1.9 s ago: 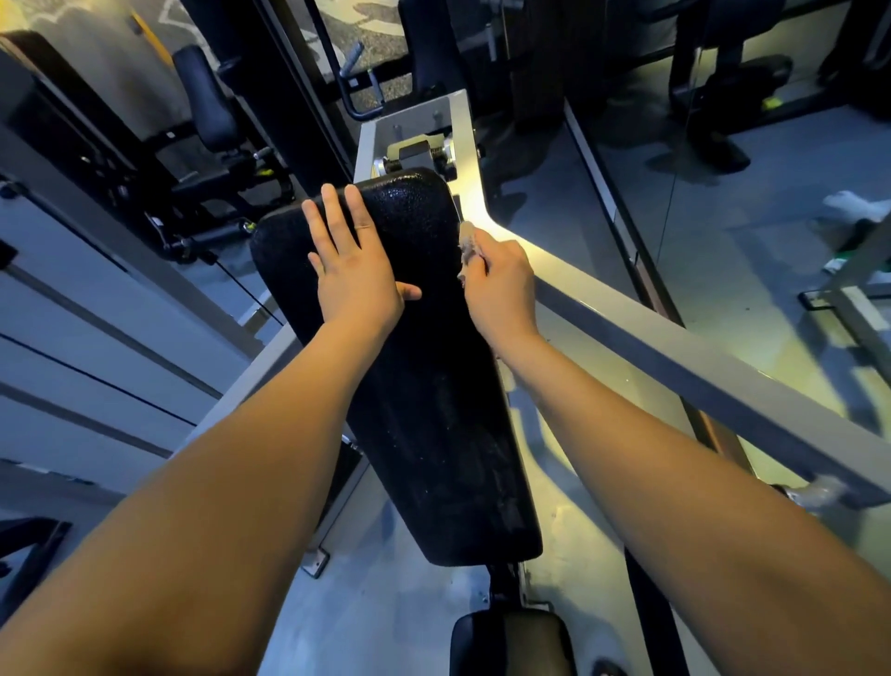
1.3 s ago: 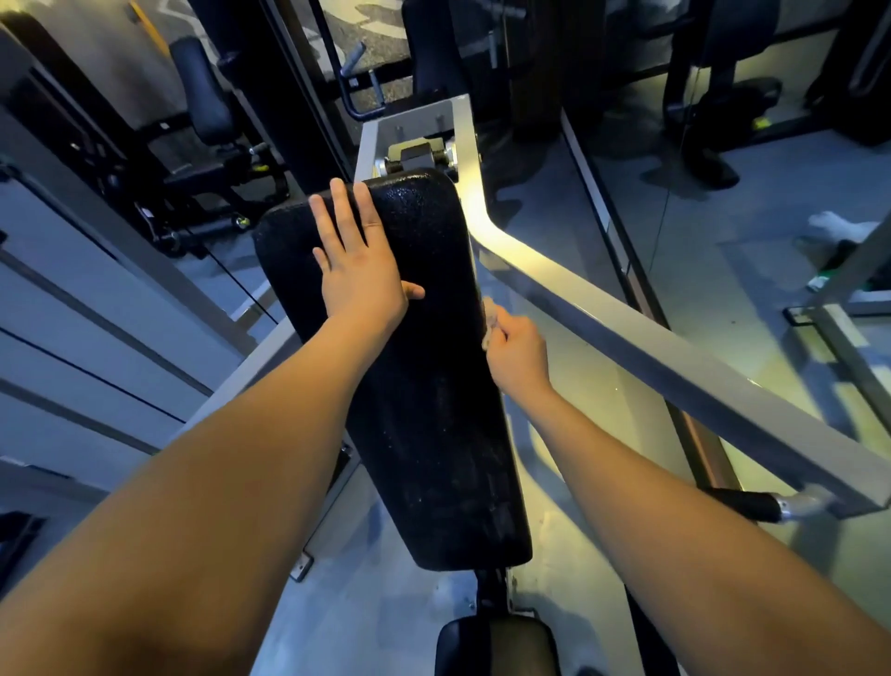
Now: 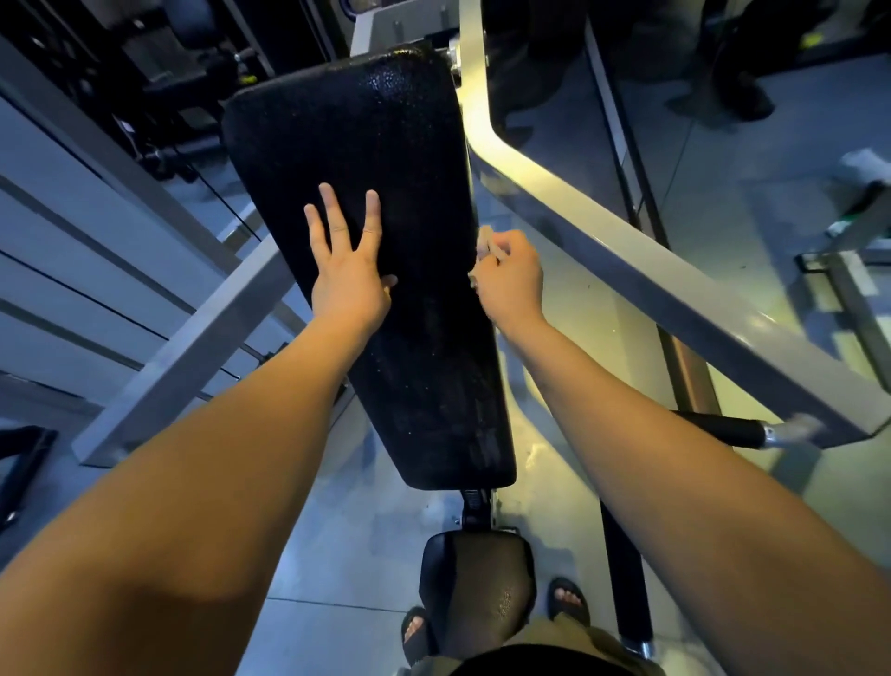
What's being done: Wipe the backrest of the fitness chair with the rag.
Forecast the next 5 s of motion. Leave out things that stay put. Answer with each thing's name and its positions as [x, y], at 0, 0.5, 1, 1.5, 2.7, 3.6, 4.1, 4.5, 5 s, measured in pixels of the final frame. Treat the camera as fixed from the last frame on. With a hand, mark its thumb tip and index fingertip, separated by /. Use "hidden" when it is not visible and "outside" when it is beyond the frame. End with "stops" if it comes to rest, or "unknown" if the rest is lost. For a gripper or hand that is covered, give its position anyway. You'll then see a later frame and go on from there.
crumpled light grey rag: [486, 248] [447, 238] [431, 231] [419, 217] [387, 250] [389, 239] [388, 220] [375, 221] [375, 210]
left hand: [387, 274]/[367, 188] [387, 276]/[365, 190] [381, 276]/[364, 188] [379, 276]/[362, 190] [335, 303]/[313, 226] [340, 302]/[313, 225] [347, 299]/[312, 224] stops
right hand: [489, 254]/[485, 261] [460, 266]/[450, 242] [447, 255]/[432, 224] [425, 242]/[408, 218] [409, 280]/[385, 246] [403, 244]/[404, 220] [407, 234]/[409, 219] [398, 235]/[384, 221] [403, 211]/[389, 211]

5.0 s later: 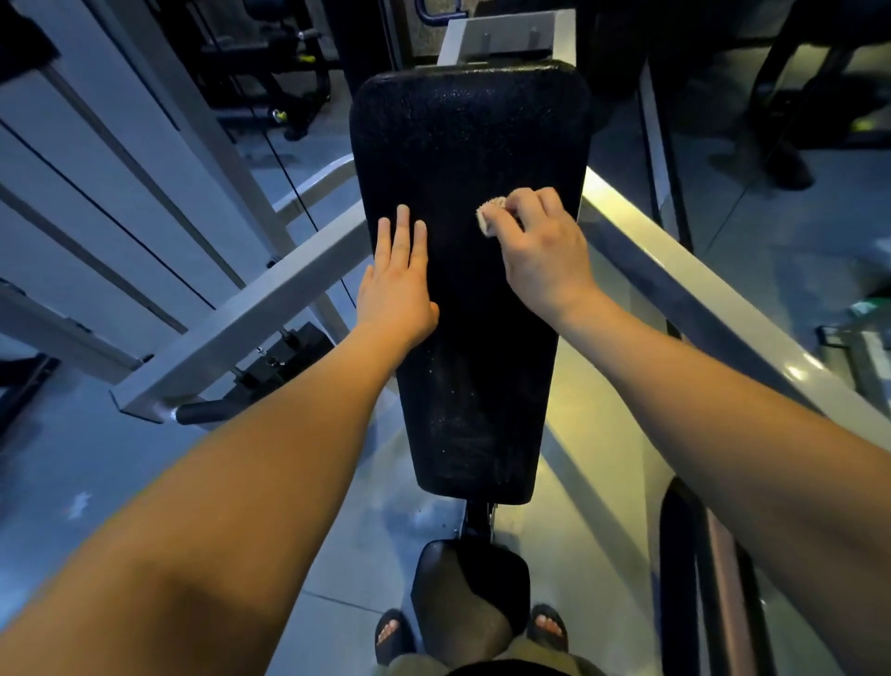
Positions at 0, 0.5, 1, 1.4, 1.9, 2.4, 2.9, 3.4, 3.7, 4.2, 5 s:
crumpled light grey rag: [489, 215] [490, 238] [478, 253] [457, 324] [430, 313] [420, 267] [405, 172] [390, 209] [432, 358] [446, 346] [428, 368]
left hand: [427, 302]/[413, 219] [427, 305]/[415, 221] [413, 302]/[415, 218] [386, 342]/[392, 289] [385, 352]/[385, 314] [393, 318]/[384, 317] [392, 318]/[384, 319] [389, 331]/[387, 308] [381, 357]/[377, 327] [395, 361]/[391, 326] [374, 394]/[371, 371]
right hand: [517, 221]/[501, 218] [516, 247]/[500, 241] [504, 259]/[487, 255] [474, 321]/[469, 323] [449, 310]/[444, 311] [445, 267]/[434, 269] [435, 175]/[422, 175] [421, 205]/[405, 207] [445, 357]/[441, 352] [463, 347]/[455, 341] [440, 369]/[436, 362]

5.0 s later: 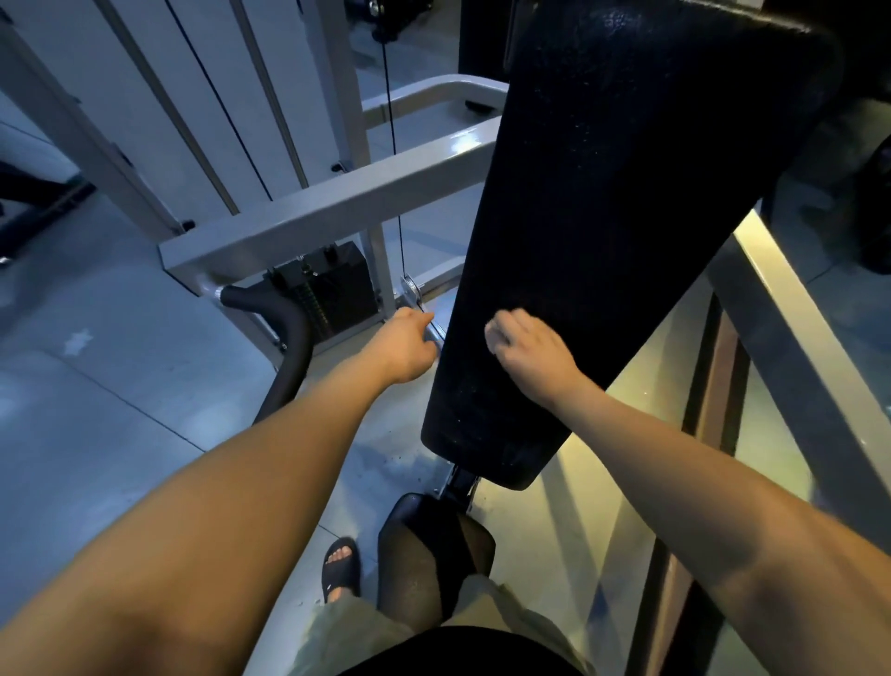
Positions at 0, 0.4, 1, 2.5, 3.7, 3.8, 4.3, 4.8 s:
crumpled light grey rag: [493, 333] [470, 275] [470, 260] [482, 182] [476, 229] [465, 249] [473, 228] [468, 238]
left hand: [430, 342]/[430, 316] [407, 334]/[412, 313] [471, 257]/[465, 238] [479, 181]/[487, 200] [467, 240]/[468, 205] [456, 283]/[460, 231] [470, 225]/[471, 238] [468, 237]/[463, 246]
right hand: [505, 338]/[504, 330] [489, 291]/[483, 283] [480, 237]/[473, 250] [534, 197]/[532, 167] stops

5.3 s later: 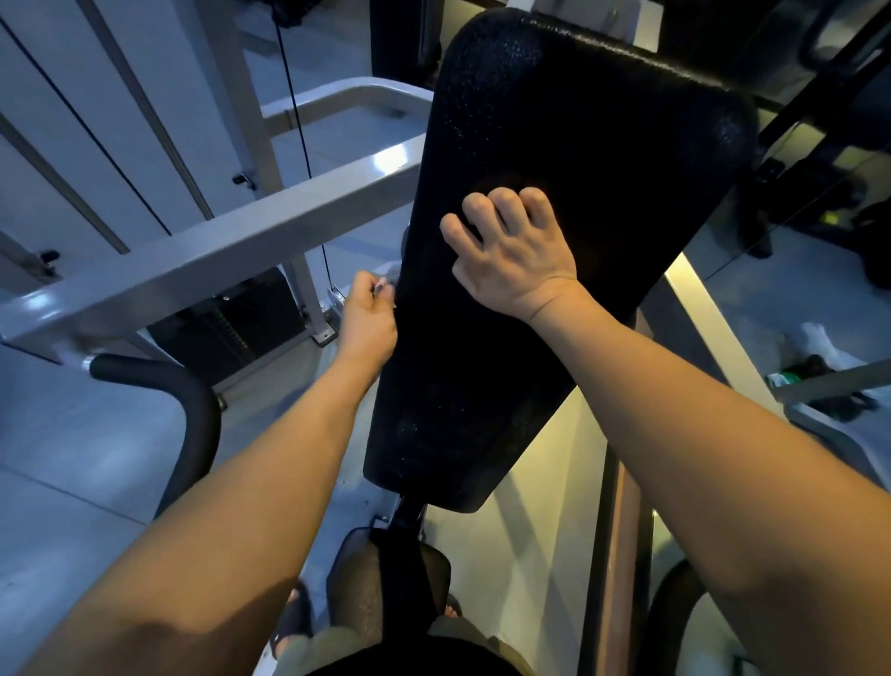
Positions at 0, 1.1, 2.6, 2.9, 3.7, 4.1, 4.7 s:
crumpled light grey rag: [381, 287] [422, 299] [502, 246] [493, 321] [576, 278] [511, 355] [529, 342]
left hand: [386, 288]/[387, 299] [430, 317]/[422, 292] [424, 349]/[427, 310] [428, 365]/[440, 298] [423, 393]/[450, 315] [413, 396]/[448, 314] [414, 380]/[419, 329]
right hand: [468, 241]/[459, 211] [526, 355]/[527, 341] [529, 284]/[512, 245] [510, 345]/[499, 311] [585, 306]/[587, 272] [515, 382]/[508, 358] [528, 367]/[530, 347]

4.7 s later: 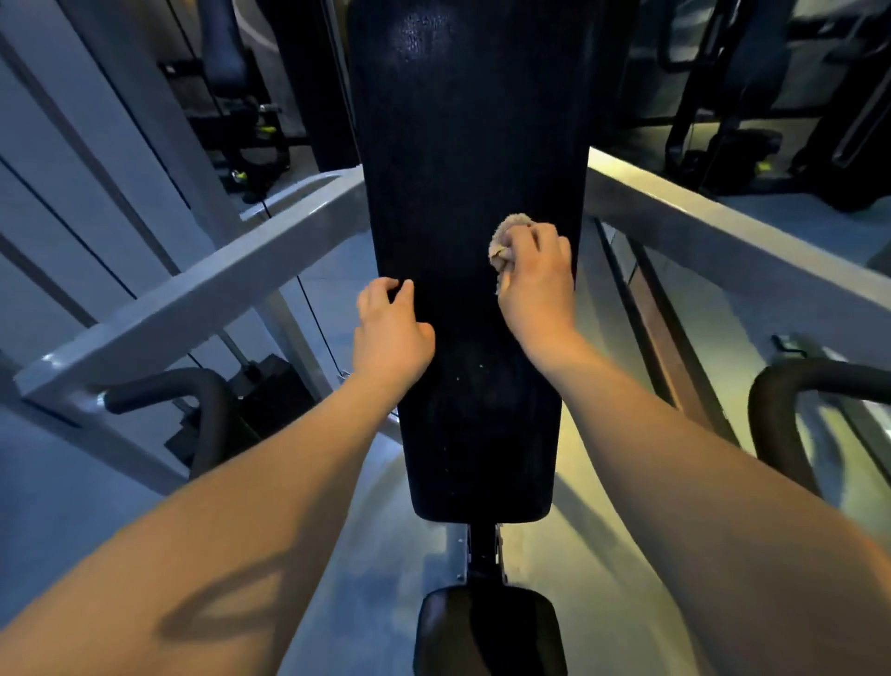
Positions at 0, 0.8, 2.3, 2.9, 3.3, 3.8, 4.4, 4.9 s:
crumpled light grey rag: [505, 243] [434, 321] [393, 370] [479, 342] [499, 275] [535, 270] [501, 336] [552, 324]
left hand: [415, 319]/[404, 274] [388, 370]/[403, 373] [375, 389]/[392, 377] [378, 373]/[371, 358] [437, 329]/[429, 299] [431, 333]/[425, 302] stops
right hand: [515, 269]/[509, 248] [456, 331]/[444, 319] [405, 374]/[398, 367] [485, 350]/[484, 326] [512, 287]/[518, 265] [546, 265]/[559, 248] [507, 331]/[521, 321] [553, 325]/[566, 318]

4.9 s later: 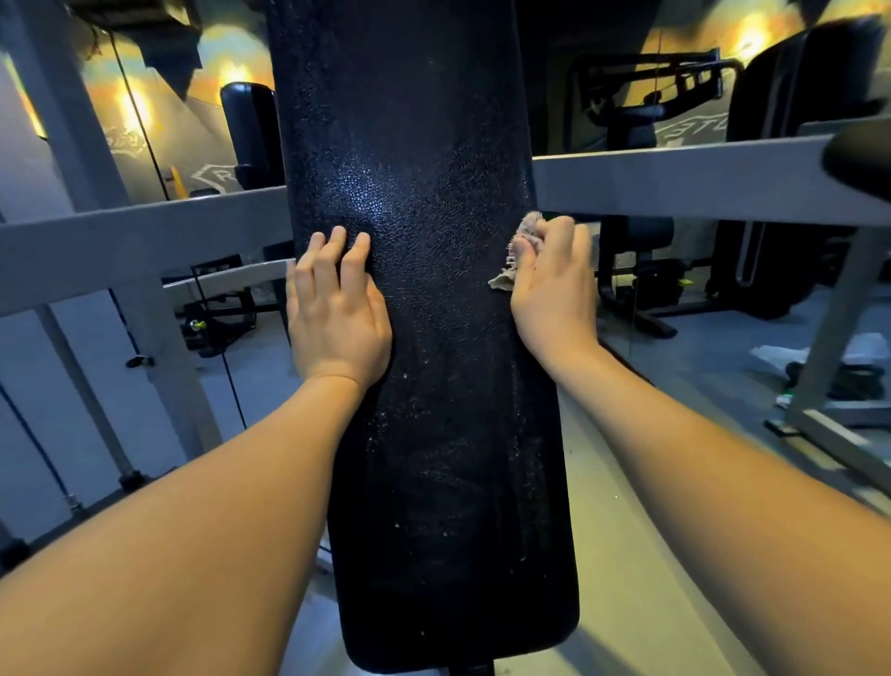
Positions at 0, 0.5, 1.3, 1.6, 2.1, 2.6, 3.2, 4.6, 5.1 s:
crumpled light grey rag: [519, 251] [539, 263] [524, 210] [530, 237] [530, 165] [536, 324] [537, 236] [504, 313] [455, 346]
right hand: [520, 246]/[536, 242] [542, 249]/[543, 265] [536, 172]/[515, 199] [538, 193]/[507, 218] [531, 161]/[518, 159] [544, 270]/[515, 263] [548, 238]/[530, 228] [511, 339]/[487, 304] [464, 366]/[442, 349]

